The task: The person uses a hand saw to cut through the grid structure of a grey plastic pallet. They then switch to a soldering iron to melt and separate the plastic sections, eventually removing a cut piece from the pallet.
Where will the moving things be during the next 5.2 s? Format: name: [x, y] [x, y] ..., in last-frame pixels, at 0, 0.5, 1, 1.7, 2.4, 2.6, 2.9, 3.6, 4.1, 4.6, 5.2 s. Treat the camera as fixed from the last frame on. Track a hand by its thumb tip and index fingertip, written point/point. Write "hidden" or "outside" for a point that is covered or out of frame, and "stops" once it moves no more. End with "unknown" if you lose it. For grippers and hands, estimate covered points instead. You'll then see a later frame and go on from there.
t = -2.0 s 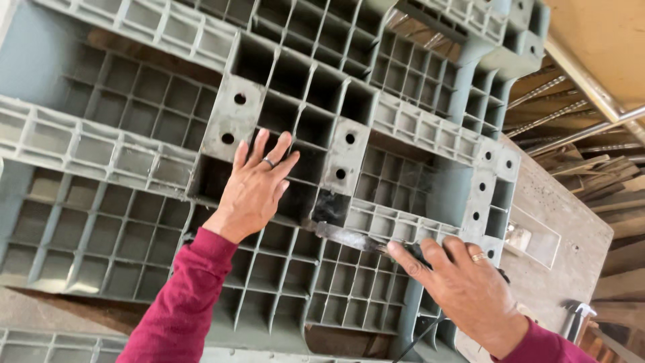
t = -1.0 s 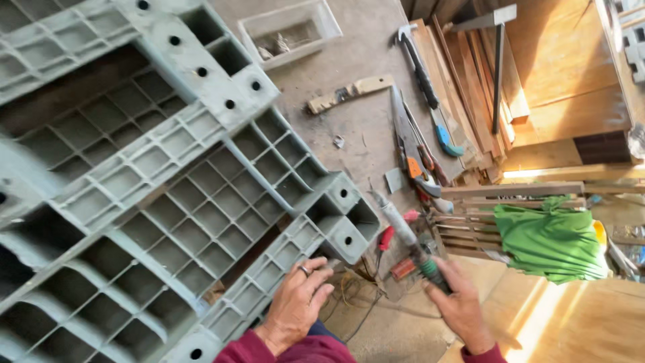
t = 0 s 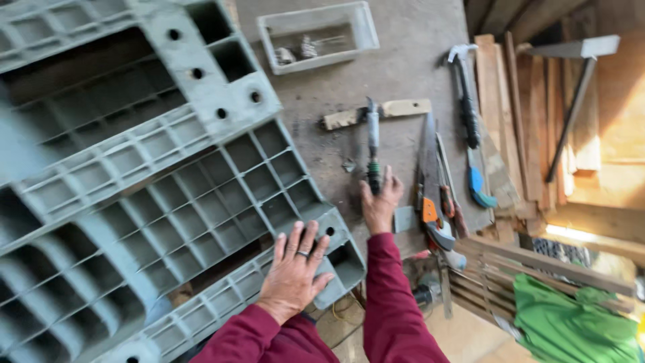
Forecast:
grey plastic pallet: [61, 171] [61, 171] [76, 256] [59, 242] outside outside outside outside outside outside outside
soldering iron with green and black handle: [373, 156] [377, 185] stops
left hand: [332, 277]/[326, 236] [281, 291]/[279, 272] outside outside outside outside outside outside [167, 305]/[160, 322] [133, 322]/[122, 341] outside
right hand: [363, 184]/[386, 167] [291, 271]/[293, 243] [282, 276]/[279, 248] outside [120, 344]/[141, 321] [129, 355]/[144, 335] [111, 361]/[120, 336] outside/[52, 360] [72, 185]/[73, 152] [54, 162]/[90, 146] [73, 310]/[103, 293]

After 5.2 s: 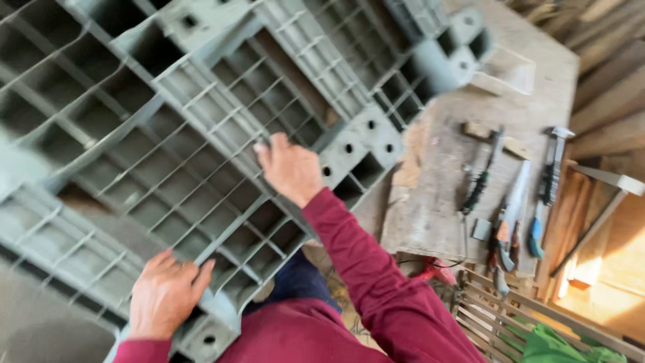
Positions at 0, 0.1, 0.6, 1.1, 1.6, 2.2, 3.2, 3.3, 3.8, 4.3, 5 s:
grey plastic pallet: [161, 50] [173, 71] [170, 98] [166, 76] [138, 51] [128, 35] [134, 62] [139, 89] [145, 150] [181, 151] [164, 78]
left hand: [216, 259]/[194, 274] [220, 238]/[200, 252] [244, 182]/[235, 188] [222, 187]/[220, 187] [164, 245]/[164, 250] [142, 237]/[126, 241] [97, 233]/[67, 227] [91, 231]/[52, 219] [204, 224]/[179, 210] [193, 226]/[177, 214] [290, 183]/[275, 167]
right hand: [262, 144]/[280, 145] [268, 141]/[285, 142] [332, 100]/[334, 99] [319, 108]/[321, 117] [296, 194]/[292, 202] [287, 203]/[283, 214] [260, 209]/[258, 221] [255, 205]/[251, 214] [235, 193]/[234, 188] [222, 193]/[221, 191] [327, 187]/[325, 175]

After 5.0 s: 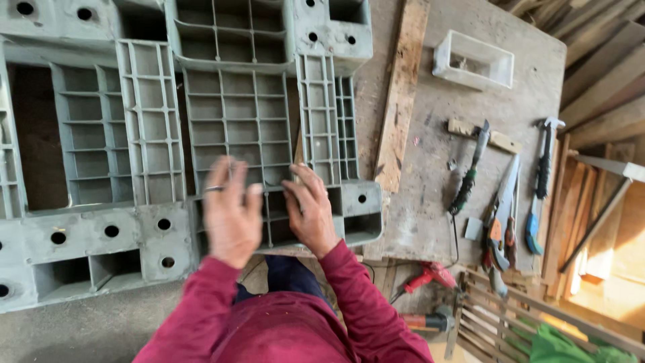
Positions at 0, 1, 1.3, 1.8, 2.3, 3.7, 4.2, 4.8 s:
grey plastic pallet: [101, 71] [130, 8] [123, 35] [134, 32] [137, 21] [51, 115] [31, 148] [56, 160]
left hand: [251, 186]/[237, 168] [312, 124]/[306, 140] [306, 90]/[300, 109] [307, 88]/[302, 106] [346, 88]/[336, 64] [148, 311]/[150, 308] [131, 295]/[116, 291] [258, 184]/[252, 165]
right hand: [291, 190]/[288, 178] [328, 121]/[327, 130] [329, 102]/[326, 110] [330, 104]/[324, 113] [349, 168]/[352, 168] [210, 296]/[228, 298] [189, 289]/[195, 286] [281, 157]/[290, 147]

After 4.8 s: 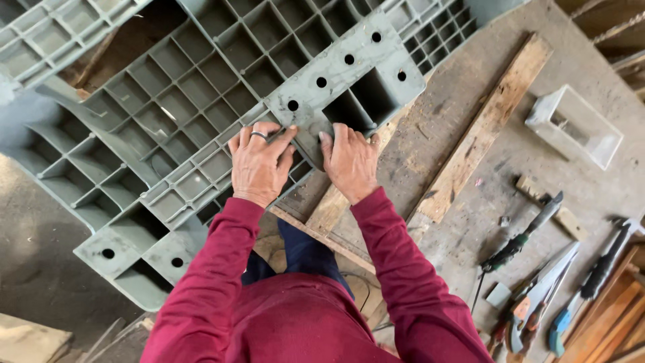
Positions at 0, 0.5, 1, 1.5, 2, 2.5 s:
grey plastic pallet: [131, 50] [132, 57] [236, 23] outside outside outside
left hand: [292, 151]/[294, 131] [271, 117]/[253, 117] [247, 189]/[234, 176] [255, 184]/[233, 188] [254, 181]/[230, 188] [250, 181]/[226, 189]
right hand: [324, 137]/[337, 132] [324, 146]/[336, 135] [293, 234]/[310, 210] [300, 128]/[314, 135] [310, 132]/[329, 149] [309, 129]/[320, 140]

